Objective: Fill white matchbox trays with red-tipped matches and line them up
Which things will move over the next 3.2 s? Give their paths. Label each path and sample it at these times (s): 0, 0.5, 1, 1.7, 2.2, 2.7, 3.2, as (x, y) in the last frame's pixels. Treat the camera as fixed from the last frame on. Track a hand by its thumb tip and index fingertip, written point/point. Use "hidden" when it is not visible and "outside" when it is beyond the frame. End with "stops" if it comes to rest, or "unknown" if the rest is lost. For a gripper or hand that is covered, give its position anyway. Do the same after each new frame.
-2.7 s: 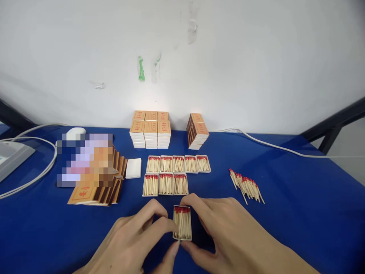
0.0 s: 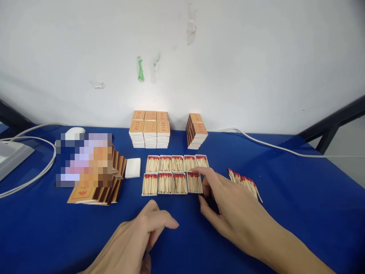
empty white matchbox tray: (133, 168) (133, 168) (133, 168) (130, 170) (131, 171) (134, 165) (172, 198)
right hand: (206, 194)/(192, 172) (205, 194)/(188, 167) (206, 195)/(189, 160) (225, 177)/(215, 147) (226, 175)/(216, 148) (226, 175)/(215, 149) (229, 171)/(219, 147)

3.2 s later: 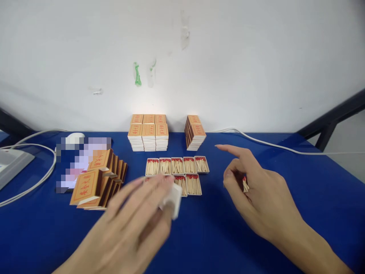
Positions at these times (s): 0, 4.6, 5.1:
right hand: (228, 172)/(217, 148) (224, 184)/(235, 194) (224, 180)/(235, 191)

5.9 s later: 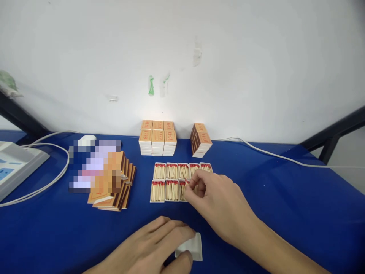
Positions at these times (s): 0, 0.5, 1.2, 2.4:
red-tipped match: (188, 189) (188, 195) (184, 196) (184, 192)
right hand: (191, 189)/(193, 194) (191, 190)/(196, 197) (196, 206)/(193, 211) (190, 189)/(184, 188)

